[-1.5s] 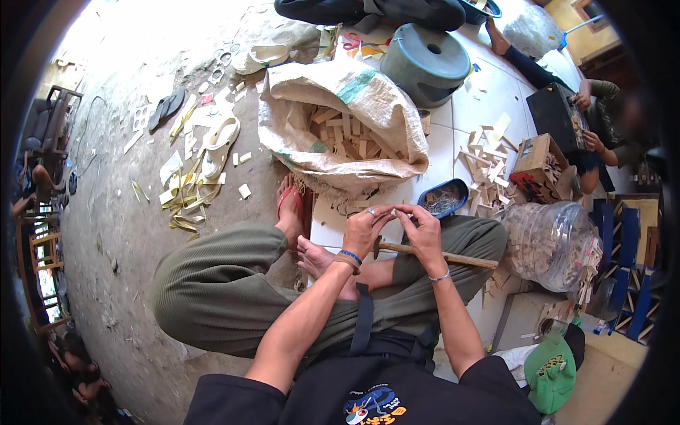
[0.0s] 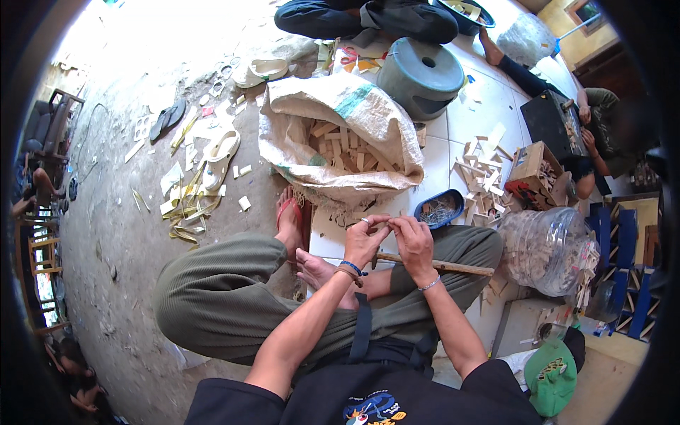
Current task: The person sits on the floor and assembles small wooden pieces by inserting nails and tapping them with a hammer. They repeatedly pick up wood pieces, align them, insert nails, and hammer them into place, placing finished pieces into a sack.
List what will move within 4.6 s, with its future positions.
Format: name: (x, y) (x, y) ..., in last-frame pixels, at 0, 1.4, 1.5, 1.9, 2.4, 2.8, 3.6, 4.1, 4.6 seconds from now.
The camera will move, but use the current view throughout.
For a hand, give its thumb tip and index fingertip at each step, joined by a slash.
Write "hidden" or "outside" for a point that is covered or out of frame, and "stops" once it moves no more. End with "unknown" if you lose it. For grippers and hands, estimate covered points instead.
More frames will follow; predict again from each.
left hand: (388, 228)/(387, 218) (382, 229)/(381, 223) (382, 228)/(381, 223) (371, 214)/(371, 210) (374, 219)/(371, 208) (376, 231)/(377, 215) (372, 224)/(368, 215) (374, 221)/(374, 213) (372, 222)/(374, 215)

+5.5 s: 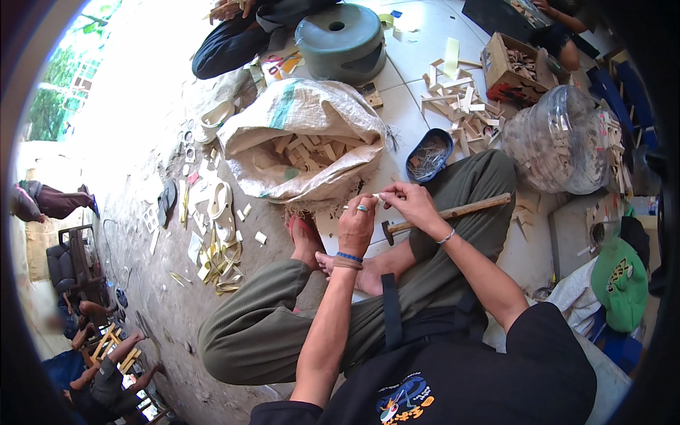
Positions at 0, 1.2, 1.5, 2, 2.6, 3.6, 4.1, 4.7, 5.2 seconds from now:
wooden-handled hammer: (446, 214) (447, 213) (441, 215) (417, 211) (414, 214) (414, 214) (416, 213) (411, 187) (403, 188)
left hand: (373, 205)/(373, 201) (372, 201)/(361, 186) (374, 201)/(362, 188) (375, 202)/(361, 192) (378, 201)/(364, 192) stops
right hand: (384, 193)/(385, 194) (422, 233)/(428, 220) (442, 223)/(441, 210) (426, 224)/(413, 194) (425, 224)/(412, 197) (424, 226)/(411, 197) (425, 225)/(415, 196) (400, 192)/(409, 183) (389, 191)/(403, 191)

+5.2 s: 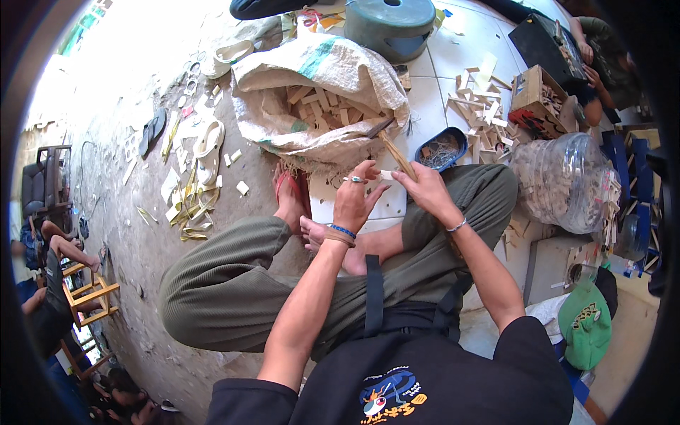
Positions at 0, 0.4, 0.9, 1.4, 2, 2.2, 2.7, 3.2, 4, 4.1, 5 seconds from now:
wooden-handled hammer: (411, 173) (412, 173) (412, 172) (413, 173) (426, 197) (425, 199) (425, 194) (427, 200) (427, 197) (429, 196) (432, 190)
left hand: (386, 186)/(373, 163) (387, 182)/(382, 169) (386, 180)/(384, 170) (383, 179)/(384, 172) (387, 182)/(387, 176) (387, 182)/(387, 175) (387, 178)/(387, 172) (389, 178)/(388, 170) (387, 178)/(377, 164) stops
right hand: (395, 172)/(407, 177) (395, 171)/(405, 175) (394, 170)/(405, 175) (393, 170)/(403, 175) (429, 208)/(425, 177) (428, 216)/(424, 186) (428, 211)/(425, 181) (428, 211)/(427, 182) (433, 220)/(428, 191) stops

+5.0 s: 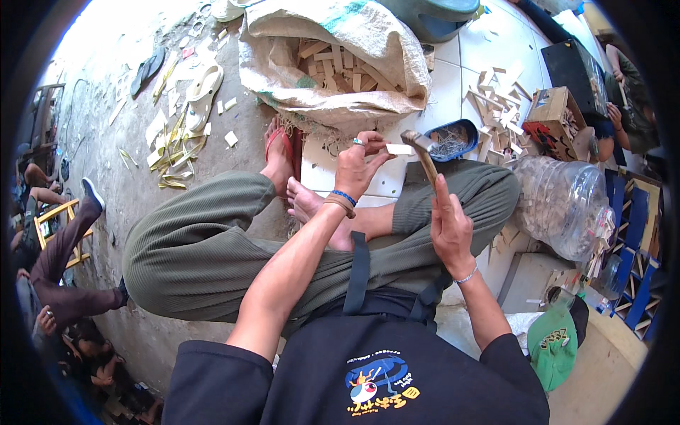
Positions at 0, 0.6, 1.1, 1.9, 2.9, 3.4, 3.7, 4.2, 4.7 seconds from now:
wooden-handled hammer: (435, 178) (430, 182) (430, 178) (510, 168) (466, 171) (445, 249) (465, 257) stops
small pale wooden assembly: (398, 150) (397, 150) (396, 148) (480, 213) (432, 210) (360, 199) (365, 190) (388, 211) (436, 223)
thin short wooden stick: hidden hidden hidden hidden hidden hidden (403, 147) (394, 149) (465, 225)
left hand: (388, 154)/(377, 139) (389, 155)/(378, 139) (390, 152)/(382, 136) (469, 238)/(519, 205) (425, 222)/(438, 192) (369, 204)/(360, 178) (374, 196)/(354, 168) (376, 215)/(377, 189) (405, 230)/(431, 198)
right hand: (433, 205)/(434, 176) (429, 206)/(431, 177) (433, 199)/(437, 167) (513, 192)/(487, 208) (463, 195)/(459, 193) (443, 257)/(456, 244) (399, 164)/(406, 158) (399, 165)/(403, 160) (479, 224)/(473, 213)

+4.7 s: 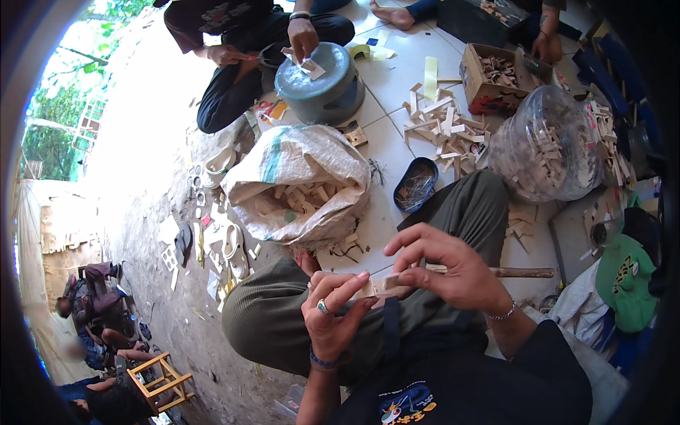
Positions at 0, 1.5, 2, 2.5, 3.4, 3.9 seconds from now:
small pale wooden assembly: (376, 287) (368, 258) (371, 256) (380, 234) (396, 220) (395, 222)
thin short wooden stick: (391, 279) (382, 249) (394, 208) (407, 217) hidden hidden
left hand: (375, 297)/(363, 273) (367, 289)/(363, 276) (370, 262)/(355, 232) (370, 222)/(362, 211) (394, 232)/(388, 222) (394, 231)/(389, 222)
right hand: (400, 273)/(397, 265) (388, 244)/(378, 247) (400, 214)/(394, 210) (404, 221)/(404, 216) (395, 222)/(395, 210) (393, 225)/(394, 213)

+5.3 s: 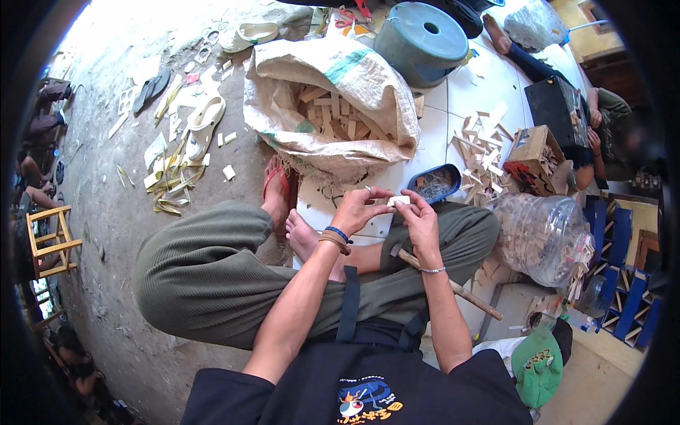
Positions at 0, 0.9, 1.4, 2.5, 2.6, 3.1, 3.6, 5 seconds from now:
right hand: (398, 203)/(401, 191) (397, 201)/(400, 189) (442, 186)/(442, 179) (408, 194)/(405, 190) (402, 196)/(402, 195) (399, 199)/(401, 195) (400, 207)/(396, 194) (399, 196)/(398, 195)

